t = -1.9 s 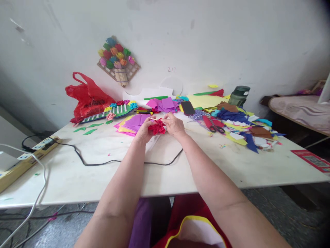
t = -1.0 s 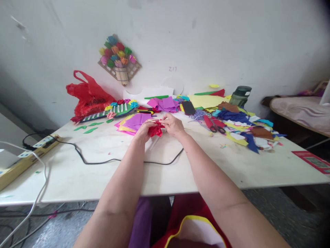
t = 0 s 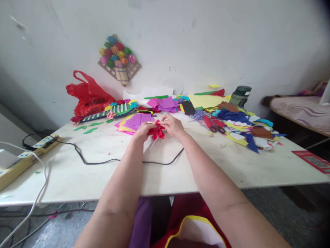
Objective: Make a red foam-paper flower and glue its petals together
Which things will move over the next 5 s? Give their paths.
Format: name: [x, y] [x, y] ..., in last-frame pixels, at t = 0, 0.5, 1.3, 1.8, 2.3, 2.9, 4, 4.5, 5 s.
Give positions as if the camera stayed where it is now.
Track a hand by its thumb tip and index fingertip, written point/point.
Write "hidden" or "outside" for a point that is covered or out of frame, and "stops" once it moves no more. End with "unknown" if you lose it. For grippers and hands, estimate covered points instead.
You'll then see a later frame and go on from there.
left hand: [157, 127]/[156, 127] [157, 128]/[156, 126] [158, 122]/[155, 126] [159, 122]/[156, 127] [161, 121]/[157, 126] stops
right hand: [162, 124]/[157, 124] [161, 125]/[157, 125] [162, 125]/[157, 125] [162, 126]/[161, 127] [162, 127]/[162, 129] [163, 125]/[164, 128] stops

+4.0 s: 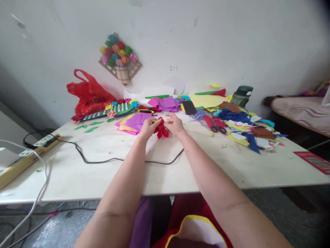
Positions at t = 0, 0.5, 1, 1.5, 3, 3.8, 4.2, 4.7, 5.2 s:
left hand: [164, 119]/[160, 124] [163, 119]/[160, 124] [163, 119]/[160, 124] [163, 121]/[160, 124] [161, 124]/[158, 125] [157, 117]/[158, 122] [155, 118]/[157, 120] [157, 122]/[157, 123] [158, 123]/[157, 122]

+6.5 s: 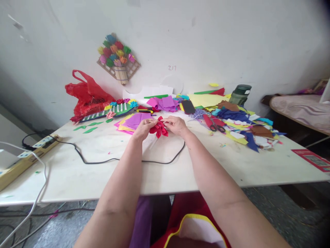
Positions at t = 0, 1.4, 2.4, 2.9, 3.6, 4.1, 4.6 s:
red foam-paper flower: [159, 127] [158, 127] [154, 125] [153, 123] stops
white hot glue gun: hidden hidden [171, 129] [171, 129] [168, 127] [174, 121] [174, 111]
thin wooden stick: [180, 122] [182, 122] [183, 121] [202, 133] [199, 136] stops
left hand: [159, 122]/[158, 124] [157, 125]/[157, 123] [153, 122]/[152, 120] [152, 121]/[151, 119] [150, 120]/[149, 118] stops
right hand: [165, 124]/[160, 121] [163, 124]/[158, 121] [170, 125]/[168, 124] [187, 125]/[187, 124] [168, 131]/[171, 124] [177, 127]/[178, 124] [169, 118]/[172, 120]

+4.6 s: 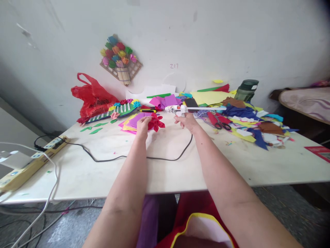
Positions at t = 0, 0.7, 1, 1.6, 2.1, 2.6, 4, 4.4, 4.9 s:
white hot glue gun: [178, 110] [173, 115] [172, 115] [172, 116] [171, 115] [171, 116] hidden [175, 117] [171, 124]
right hand: [173, 117]/[176, 119] [168, 124]/[174, 126] [168, 123]/[173, 125] [169, 124]/[169, 122] stops

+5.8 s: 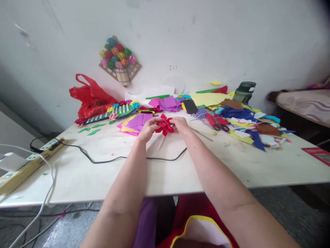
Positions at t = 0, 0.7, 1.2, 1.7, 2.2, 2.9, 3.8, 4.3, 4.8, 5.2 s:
red foam-paper flower: [164, 125] [167, 126] [167, 127] [167, 127] [168, 128] [166, 134] [163, 126] [164, 131] [161, 124] [160, 124]
left hand: [161, 127]/[162, 120] [165, 128]/[164, 120] [161, 125]/[161, 120] [161, 126]/[161, 121] [161, 129]/[161, 121] [165, 127]/[162, 128] [160, 122]/[156, 124] [162, 125]/[161, 127] [160, 120]/[158, 122] [160, 118]/[158, 122]
right hand: [169, 122]/[171, 122] [170, 120]/[171, 122] [170, 121]/[171, 123] [170, 121]/[171, 123] [171, 121]/[171, 123] [167, 127]/[169, 129] [168, 118]/[170, 121] [167, 122]/[167, 124] [166, 120]/[165, 121] [162, 123]/[160, 126]

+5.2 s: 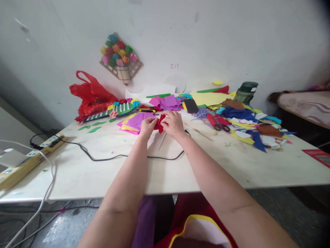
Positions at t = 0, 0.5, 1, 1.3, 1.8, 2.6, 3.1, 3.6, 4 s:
red foam-paper flower: [160, 123] [161, 124] [160, 123] [160, 123] [161, 122] [166, 124] [167, 126] [167, 127] [167, 129]
left hand: [161, 117]/[158, 121] [161, 118]/[159, 121] [161, 117]/[159, 121] [161, 117]/[159, 120] [161, 117]/[159, 120] [164, 120]/[162, 123] [166, 121]/[163, 124] [164, 123]/[163, 117] [167, 125]/[165, 118]
right hand: [162, 122]/[161, 125] [161, 124]/[160, 125] [163, 124]/[162, 127] [162, 124]/[162, 125] [164, 121]/[164, 123] [171, 117]/[169, 115] [171, 118]/[170, 117] [171, 118]/[169, 119] [169, 120]/[166, 122]

